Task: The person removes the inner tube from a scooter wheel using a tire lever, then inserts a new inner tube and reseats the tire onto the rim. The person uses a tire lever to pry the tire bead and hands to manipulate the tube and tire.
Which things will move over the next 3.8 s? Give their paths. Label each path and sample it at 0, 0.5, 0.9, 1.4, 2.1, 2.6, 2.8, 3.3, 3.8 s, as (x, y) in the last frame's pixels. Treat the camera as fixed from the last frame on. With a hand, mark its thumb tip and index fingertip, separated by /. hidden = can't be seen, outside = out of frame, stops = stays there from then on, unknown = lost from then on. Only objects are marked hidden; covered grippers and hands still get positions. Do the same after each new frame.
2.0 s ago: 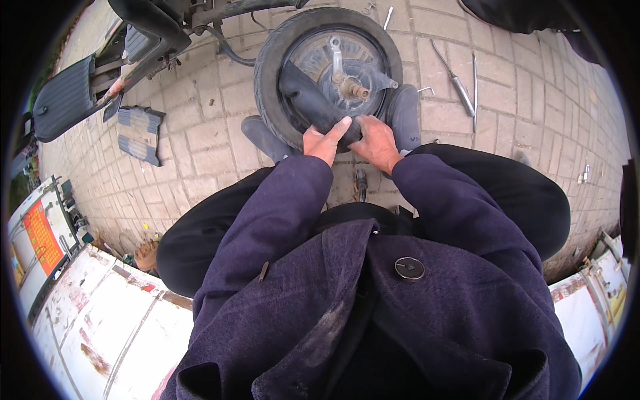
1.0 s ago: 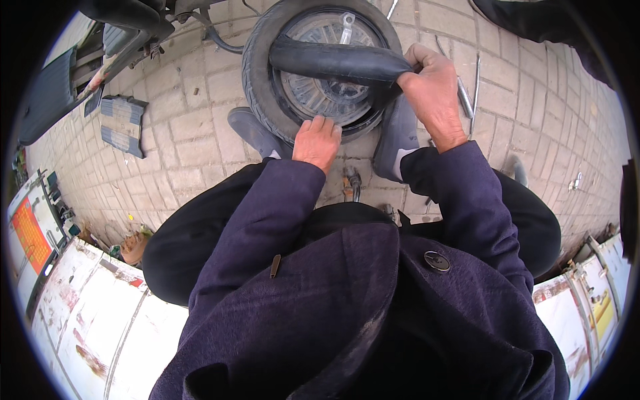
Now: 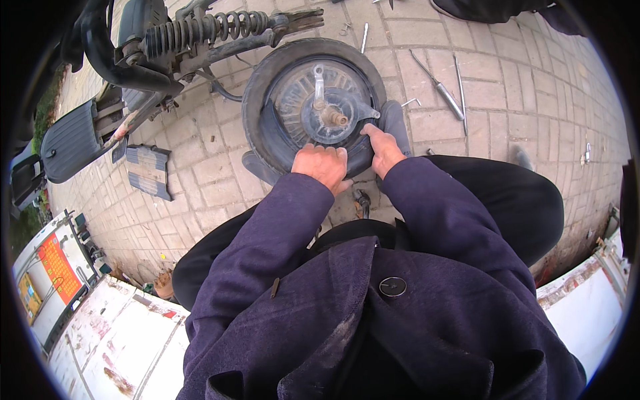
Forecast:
scooter wheel with tire: (314, 108) (307, 115) (302, 116) (310, 117) (298, 119) (286, 119) (297, 121) (300, 118) (313, 116)
black rubber inner tube: (355, 155) (368, 144) (373, 155) (378, 154) (377, 165) (385, 147) (399, 154) (399, 162) (399, 183)
left hand: (343, 185)/(331, 163) (355, 174)/(342, 141) (347, 186)/(345, 148) (344, 192)/(349, 159) (297, 215)/(309, 162) (316, 205)/(325, 162) (332, 210)/(349, 178) (321, 166)/(296, 116) (277, 113)/(242, 108)
right hand: (360, 129)/(360, 132) (379, 105)/(378, 108) (372, 116)/(368, 107) (368, 87)/(365, 100) (365, 73)/(359, 89) (371, 65)/(372, 82) (378, 88)/(404, 86) (352, 92)/(360, 86) (347, 86)/(352, 70)

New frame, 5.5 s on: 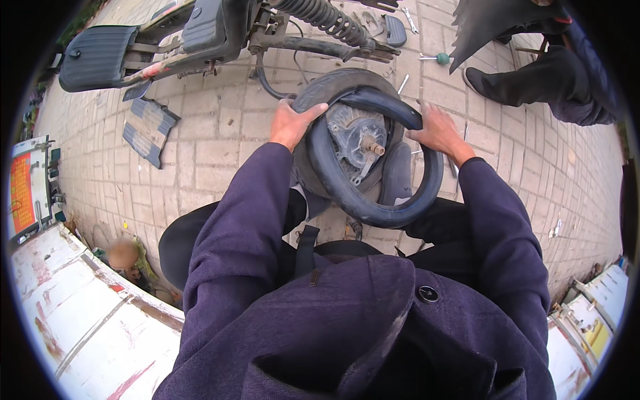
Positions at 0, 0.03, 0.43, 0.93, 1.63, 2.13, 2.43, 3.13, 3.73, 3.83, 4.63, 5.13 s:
scooter wheel with tire: (348, 135) (348, 134) (346, 134) (370, 114) (388, 137) (399, 140) (398, 139) (380, 108) (393, 109) (395, 110) (404, 134) (419, 128)
black rubber inner tube: (415, 205) (415, 204) (402, 232) (439, 196) (425, 189) (416, 185) (416, 185) (416, 185) (416, 185) (416, 185) (489, 166) (508, 166)
left hand: (326, 107)/(296, 103) (327, 109)/(296, 102) (331, 108)/(298, 106) (381, 129)/(344, 109) (427, 159)/(419, 133) (393, 145)/(389, 136) (411, 141)/(408, 134) (381, 117)/(354, 102) (398, 152)/(360, 107) (400, 152)/(363, 111) (427, 142)/(418, 125) (428, 150)/(429, 138)
right hand: (411, 132)/(423, 107) (401, 129)/(414, 104) (368, 112)/(376, 103) (420, 85)/(439, 83) (440, 102)/(428, 110) (454, 101)/(442, 110) (452, 98)/(439, 108) (388, 94)/(374, 108) (389, 105)/(387, 110) (393, 106)/(393, 111) (413, 184)/(430, 144) (443, 187)/(447, 163)

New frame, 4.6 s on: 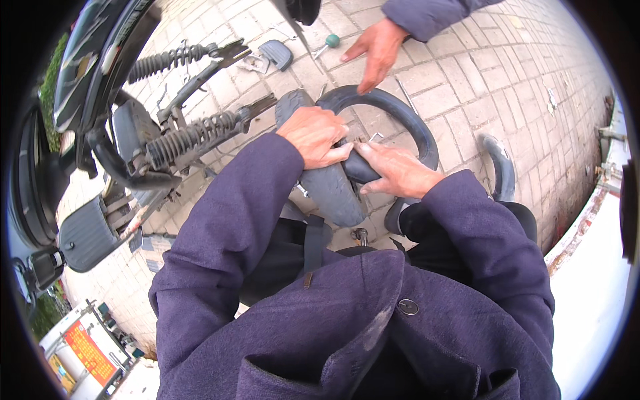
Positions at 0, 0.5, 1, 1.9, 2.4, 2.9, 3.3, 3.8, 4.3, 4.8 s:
scooter wheel with tire: (322, 162) (325, 153) (361, 142) (362, 134) (353, 122) (337, 131) (339, 124) (345, 133) (354, 121) (359, 114)
black rubber inner tube: (415, 128) (438, 109) (405, 115) (405, 90) (405, 75) stops
small L-shaped hex key: (376, 137) (376, 137) (376, 137) (376, 137) (376, 137) (376, 137) (376, 137) (376, 137) (407, 136) (443, 136)
left hand: (347, 151)/(332, 140) (351, 159)/(345, 147) (370, 118)/(374, 110) (366, 67)/(353, 76) (338, 52)/(329, 65) (292, 51)/(300, 70) (298, 48)/(305, 67) (303, 60)/(309, 76) (317, 52)/(318, 69) (338, 42)/(329, 56)
right hand: (364, 192)/(356, 144) (393, 173)/(383, 148) (409, 134)/(400, 114) (415, 113)/(405, 86) (442, 186)/(445, 187) (439, 205)/(447, 200) (448, 179)/(452, 177) (423, 131)/(424, 127) (385, 149)/(382, 145) (458, 138)/(453, 144)

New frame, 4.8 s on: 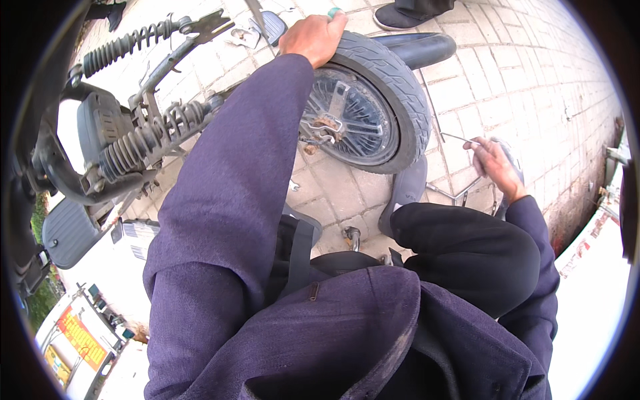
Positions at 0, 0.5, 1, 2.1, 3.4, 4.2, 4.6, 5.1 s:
scooter wheel with tire: (360, 103) (377, 100) (373, 101) (371, 102) (369, 111) (353, 144) (343, 169) (340, 168)
black rubber inner tube: (418, 48) (418, 48) (418, 48) (418, 48) (418, 48) (418, 48) (418, 48) (398, 128)
small L-shaped hex key: (456, 138) (385, 115) (364, 96) (362, 94) (344, 85) (514, 130) (450, 151) hidden
left hand: (342, 15)/(330, 31) (354, 9)/(348, 25) (356, 10)/(347, 25) (354, 9)/(339, 28) (344, 16)/(336, 27) (325, 85)/(320, 82) (327, 141)/(331, 122) (333, 154)/(324, 134)
right hand: (473, 143)/(466, 148) (410, 127)/(399, 135) (378, 116)/(371, 116) (376, 112)/(366, 113) (354, 86)/(339, 88) (524, 150)/(515, 163) (455, 137)/(458, 132) (381, 166)/(378, 133)

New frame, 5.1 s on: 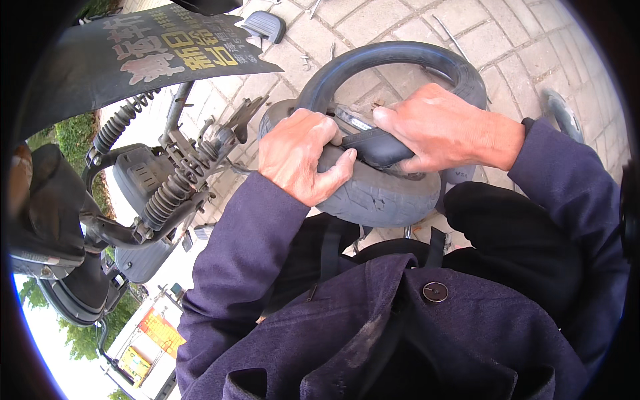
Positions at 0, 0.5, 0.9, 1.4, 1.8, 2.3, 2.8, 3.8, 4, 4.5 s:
scooter wheel with tire: (355, 175) (360, 169) (360, 162) (354, 173) (357, 161) (372, 151) (372, 150) (361, 169) (361, 166) (354, 165)
black rubber inner tube: (420, 110) (420, 109) (424, 120) (424, 152) (461, 166) (485, 156) (498, 149) (455, 86) (428, 108) (513, 22)
left hand: (345, 161)/(330, 144) (336, 163)/(345, 147) (339, 147)/(336, 128) (333, 138)/(338, 140) (360, 169)/(353, 136) (361, 142)/(369, 104) (355, 151)/(369, 117) (356, 161)/(355, 145) (338, 164)/(339, 149) (350, 167)/(333, 169)
right hand: (409, 158)/(396, 122) (441, 120)/(443, 96) (434, 154)/(429, 125) (338, 119)/(309, 110) (360, 108)/(357, 92) (396, 99)/(401, 85) (446, 106)/(454, 86) (421, 173)/(417, 170) (452, 114)/(444, 109) (502, 17)/(497, 15)

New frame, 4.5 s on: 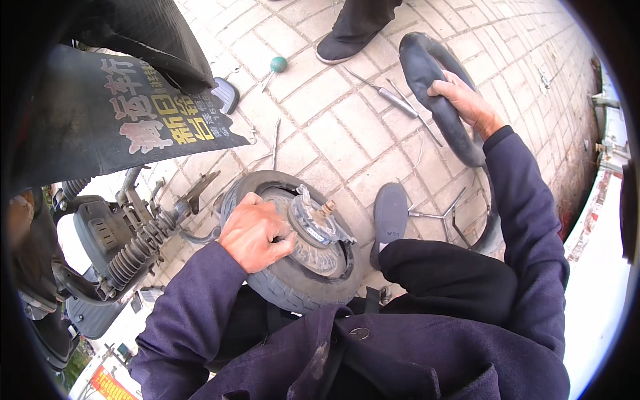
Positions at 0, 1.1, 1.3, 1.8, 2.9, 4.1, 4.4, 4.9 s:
scooter wheel with tire: (295, 238) (306, 237) (317, 236) (311, 225) (266, 196) (275, 192) (275, 190) (295, 183)
black rubber inner tube: (440, 95) hidden hidden hidden outside stops
left hand: (292, 240)/(277, 242) (319, 184)/(298, 186) (333, 164)/(317, 160) (300, 186)/(294, 146) (262, 211)/(235, 171) (269, 213)/(247, 172) (271, 211)/(246, 168) (260, 202)/(234, 161)
right hand: (432, 88)/(428, 86) (318, 234)/(333, 206) (296, 257)/(316, 207) (311, 234)/(340, 182) (285, 205)/(268, 159) (300, 206)/(296, 162) (298, 210)/(291, 152) (475, 150)/(479, 136)

